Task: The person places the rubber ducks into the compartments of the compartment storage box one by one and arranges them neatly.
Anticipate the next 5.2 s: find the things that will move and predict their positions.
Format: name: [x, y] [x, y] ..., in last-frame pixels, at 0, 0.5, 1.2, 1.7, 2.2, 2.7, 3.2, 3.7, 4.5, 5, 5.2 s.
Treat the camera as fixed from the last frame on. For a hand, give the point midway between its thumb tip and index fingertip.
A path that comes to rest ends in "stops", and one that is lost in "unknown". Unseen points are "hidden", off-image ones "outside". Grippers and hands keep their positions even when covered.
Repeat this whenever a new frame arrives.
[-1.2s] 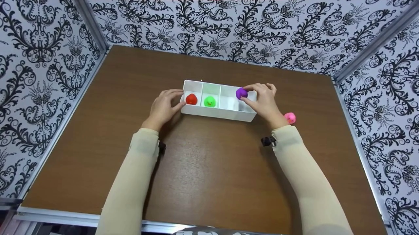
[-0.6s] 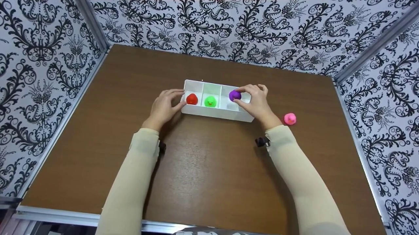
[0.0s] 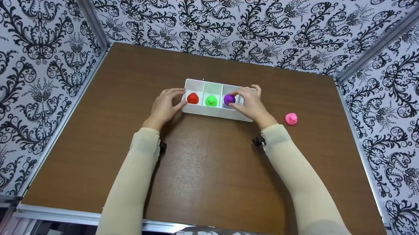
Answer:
right hand: [231, 101] [229, 103] [230, 104] [229, 98] [241, 97] [260, 100] [277, 104] [286, 114] [293, 121] stops

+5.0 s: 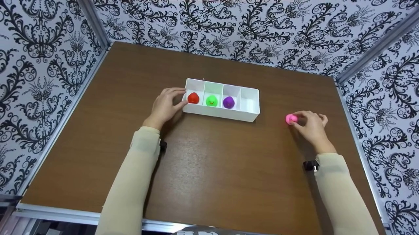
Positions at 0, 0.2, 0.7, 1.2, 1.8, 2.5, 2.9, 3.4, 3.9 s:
pink rubber duck: [291, 119] [291, 120] [291, 119] [289, 115] [283, 109] [273, 102] [263, 97] [252, 98] [248, 101]
right hand: [294, 121] [294, 121] [293, 120] [292, 116] [285, 110] [275, 103] [265, 99] [254, 99] [249, 103]

